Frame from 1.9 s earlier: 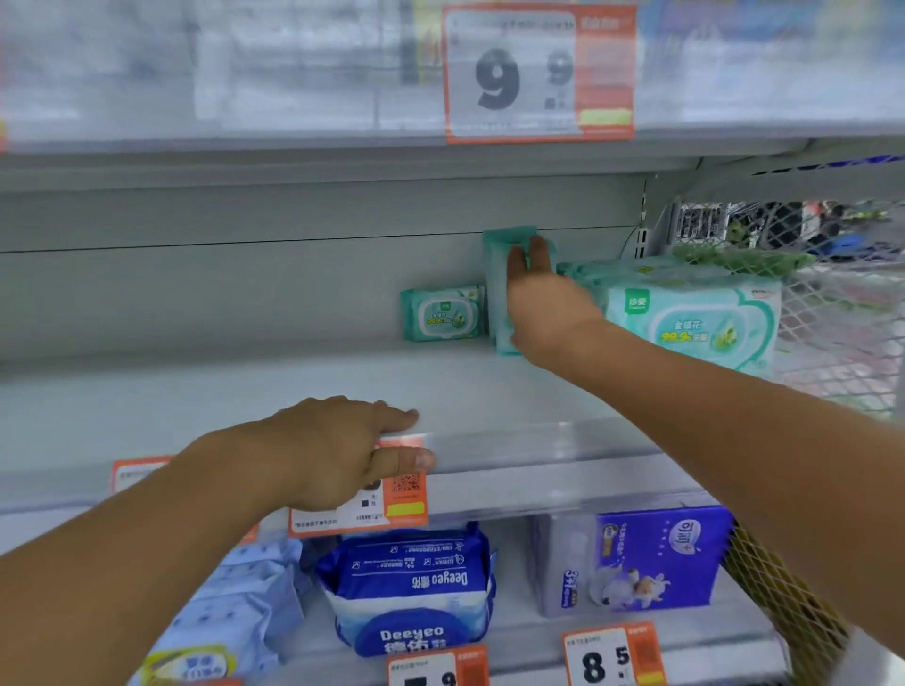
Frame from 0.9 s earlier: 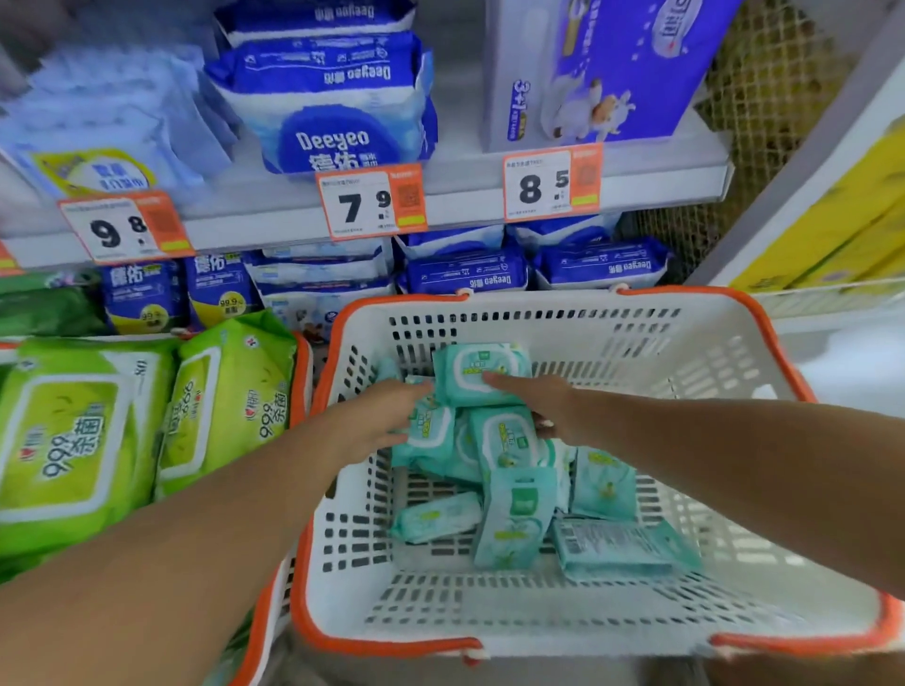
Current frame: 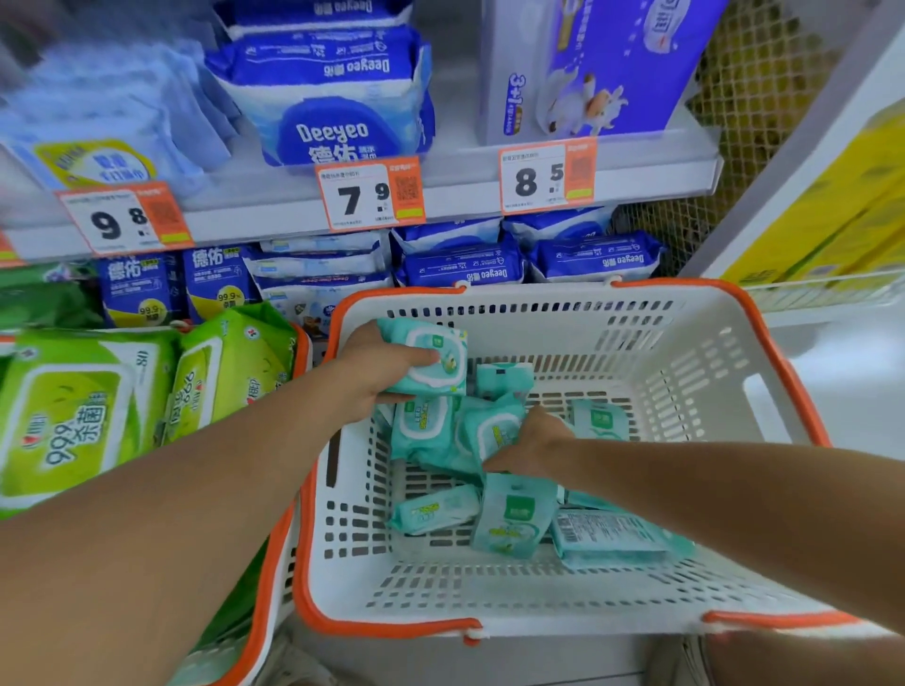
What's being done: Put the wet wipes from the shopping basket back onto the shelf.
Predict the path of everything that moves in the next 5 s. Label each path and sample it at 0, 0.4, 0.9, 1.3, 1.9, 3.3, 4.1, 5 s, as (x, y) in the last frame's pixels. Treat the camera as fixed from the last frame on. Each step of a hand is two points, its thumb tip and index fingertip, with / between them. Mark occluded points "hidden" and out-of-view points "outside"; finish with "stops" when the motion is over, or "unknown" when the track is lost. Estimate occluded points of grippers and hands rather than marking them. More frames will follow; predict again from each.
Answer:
small teal lidded wipes pack: (426, 356) (397, 349) (424, 338) (395, 366) (427, 321) outside outside outside
small teal lidded wipes pack: (436, 509) (436, 509) (436, 509) (436, 509) (436, 509) hidden hidden (460, 501)
left hand: (441, 355)/(418, 338) (410, 352)/(388, 321) (422, 317)/(392, 311) (400, 356)/(375, 333) (417, 310)/(431, 301) outside outside (450, 527)/(448, 488)
right hand: (482, 462)/(527, 433) (518, 432)/(516, 409) (449, 315)/(458, 345) (569, 543)/(500, 528) (455, 344)/(435, 261) outside outside (558, 562)/(571, 512)

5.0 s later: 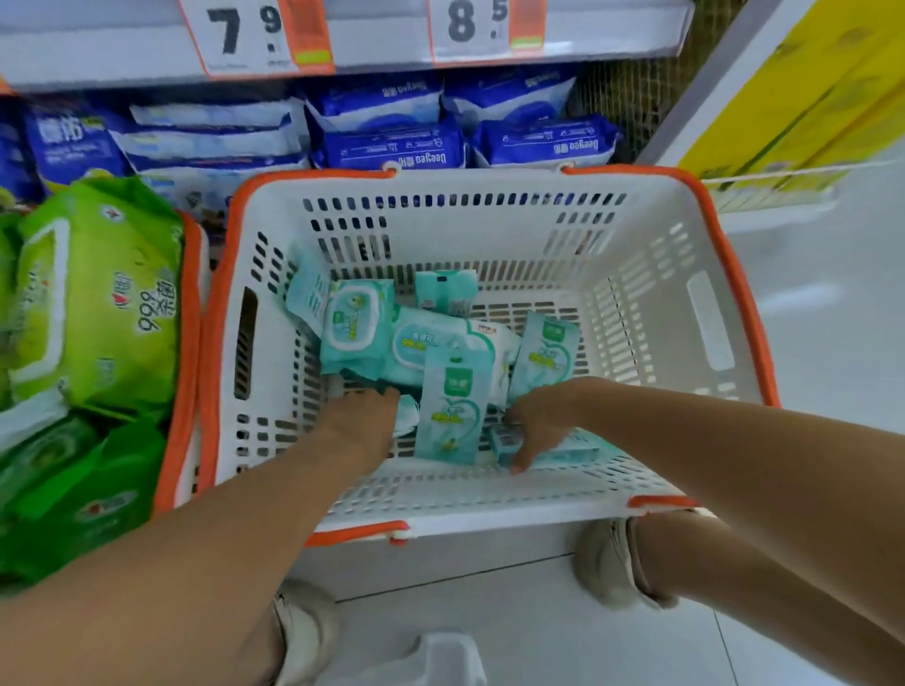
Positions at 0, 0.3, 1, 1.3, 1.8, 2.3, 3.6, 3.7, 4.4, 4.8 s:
small teal lidded wipes pack: (402, 414) (383, 426) outside hidden hidden hidden outside outside stops
slim teal wipes pack: (554, 447) (537, 467) outside hidden hidden hidden hidden hidden hidden hidden
left hand: (390, 438)/(387, 401) (405, 419)/(399, 410) outside unknown
right hand: (498, 465)/(514, 419) (522, 491)/(517, 454) outside outside unknown

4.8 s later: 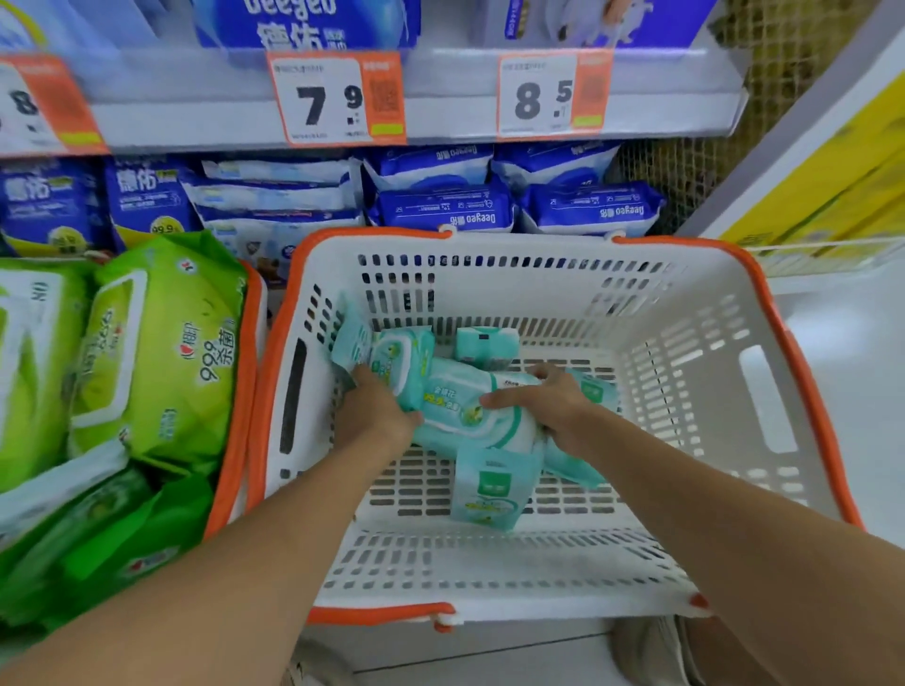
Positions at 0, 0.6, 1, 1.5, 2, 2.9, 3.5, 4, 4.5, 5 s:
slim teal wipes pack: (493, 485) (493, 485) (493, 485) (493, 485) (493, 485) (493, 485) (626, 279) hidden hidden hidden
slim teal wipes pack: (583, 431) (583, 431) (583, 431) (583, 431) (583, 431) (448, 415) (461, 276) hidden hidden hidden
small teal lidded wipes pack: (400, 365) (377, 368) stops
left hand: (418, 412)/(369, 376) outside unknown
right hand: (477, 407)/(515, 381) outside unknown

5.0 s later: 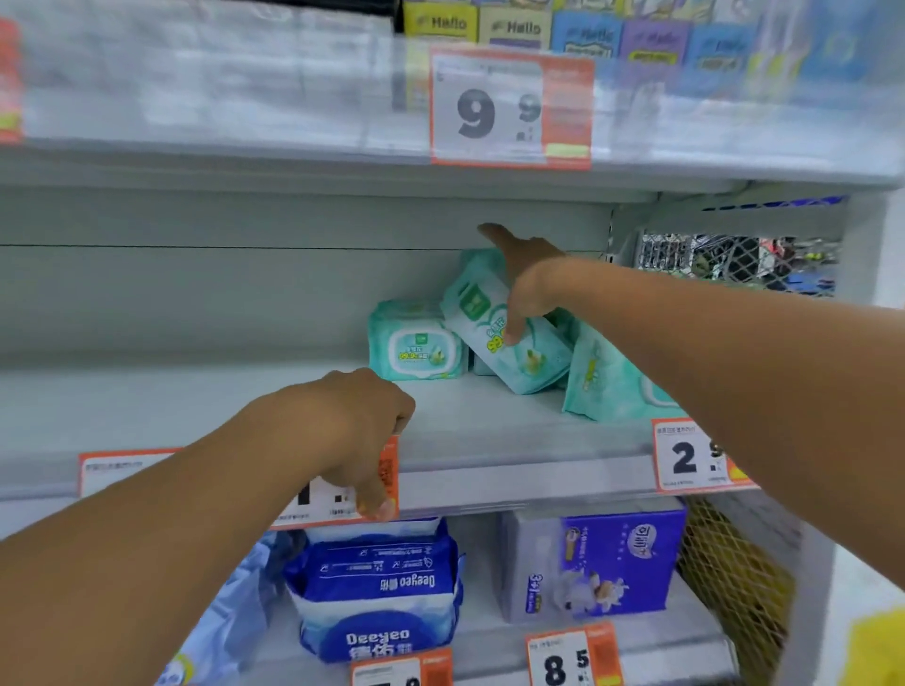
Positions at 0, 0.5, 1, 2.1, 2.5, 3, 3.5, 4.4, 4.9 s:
slim teal wipes pack: (503, 325) (498, 326) (518, 347) hidden hidden hidden hidden hidden (540, 373)
left hand: (395, 515)/(394, 438) (400, 516)/(409, 424) (396, 514)/(408, 422) outside outside outside outside outside outside
right hand: (505, 347)/(485, 224) (510, 346)/(504, 237) (519, 387)/(494, 322) (534, 552)/(538, 586) outside outside outside outside outside

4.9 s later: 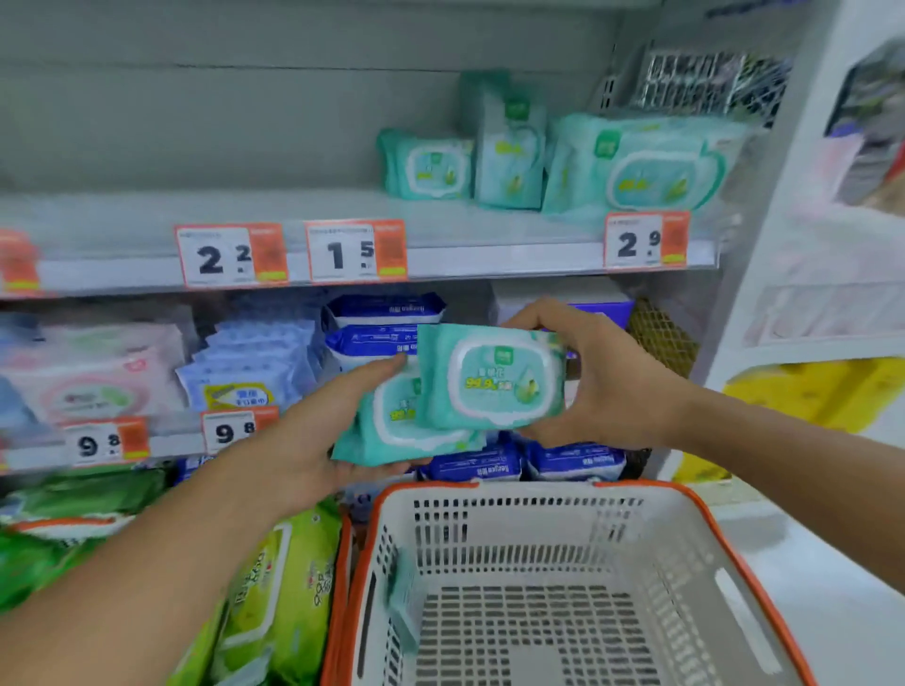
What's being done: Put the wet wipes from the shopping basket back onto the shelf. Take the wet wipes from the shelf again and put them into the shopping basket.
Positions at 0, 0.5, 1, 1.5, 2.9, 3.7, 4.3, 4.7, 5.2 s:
small teal lidded wipes pack: (396, 419) (368, 351) (397, 89) (388, 131) hidden hidden hidden hidden hidden
small teal lidded wipes pack: (491, 376) (463, 372) (428, 165) (427, 181) stops
slim teal wipes pack: (404, 600) (404, 600) hidden hidden (455, 306) (509, 141) (506, 149) (511, 150) (510, 132)
left hand: (406, 363)/(425, 382) (480, 396)/(460, 354) (381, 264)/(357, 238) (375, 272)/(358, 240) (454, 329)/(451, 304) (403, 266)/(380, 244) (406, 263)/(381, 242) (406, 264)/(383, 242) (341, 332)/(339, 284)
right hand: (522, 429)/(507, 345) (505, 426)/(476, 319) (428, 196)/(425, 129) (423, 201)/(428, 144) (460, 304)/(457, 288) (501, 138)/(499, 71) (516, 166)/(507, 94) (520, 158)/(520, 98) (427, 249)/(429, 249)

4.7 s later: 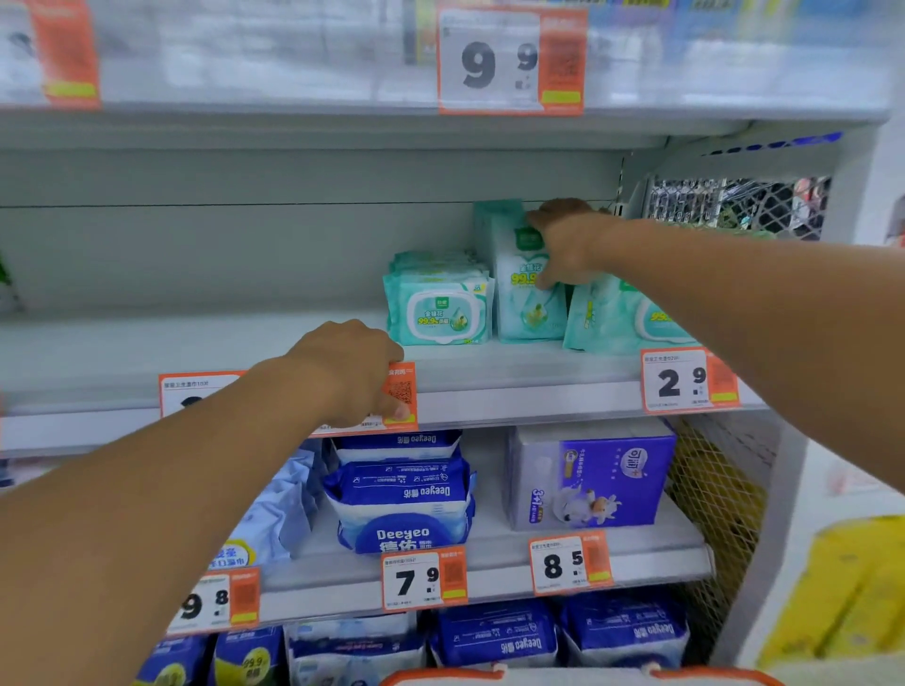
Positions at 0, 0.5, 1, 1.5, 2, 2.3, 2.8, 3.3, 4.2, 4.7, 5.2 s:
large lime green wipes pack: hidden outside outside outside outside (89, 614) (203, 264) (287, 304) (334, 274) (307, 294) (307, 294)
left hand: (416, 407)/(390, 384) (335, 501)/(337, 440) outside outside outside outside/(9, 641) (159, 280)/(159, 244) (234, 345)/(219, 366) (227, 404)/(216, 358) outside outside
right hand: (538, 286)/(534, 229) (440, 408)/(442, 406) outside outside outside (102, 632)/(127, 593) (226, 277)/(275, 216) (287, 336)/(276, 258) (325, 275)/(323, 235) outside outside

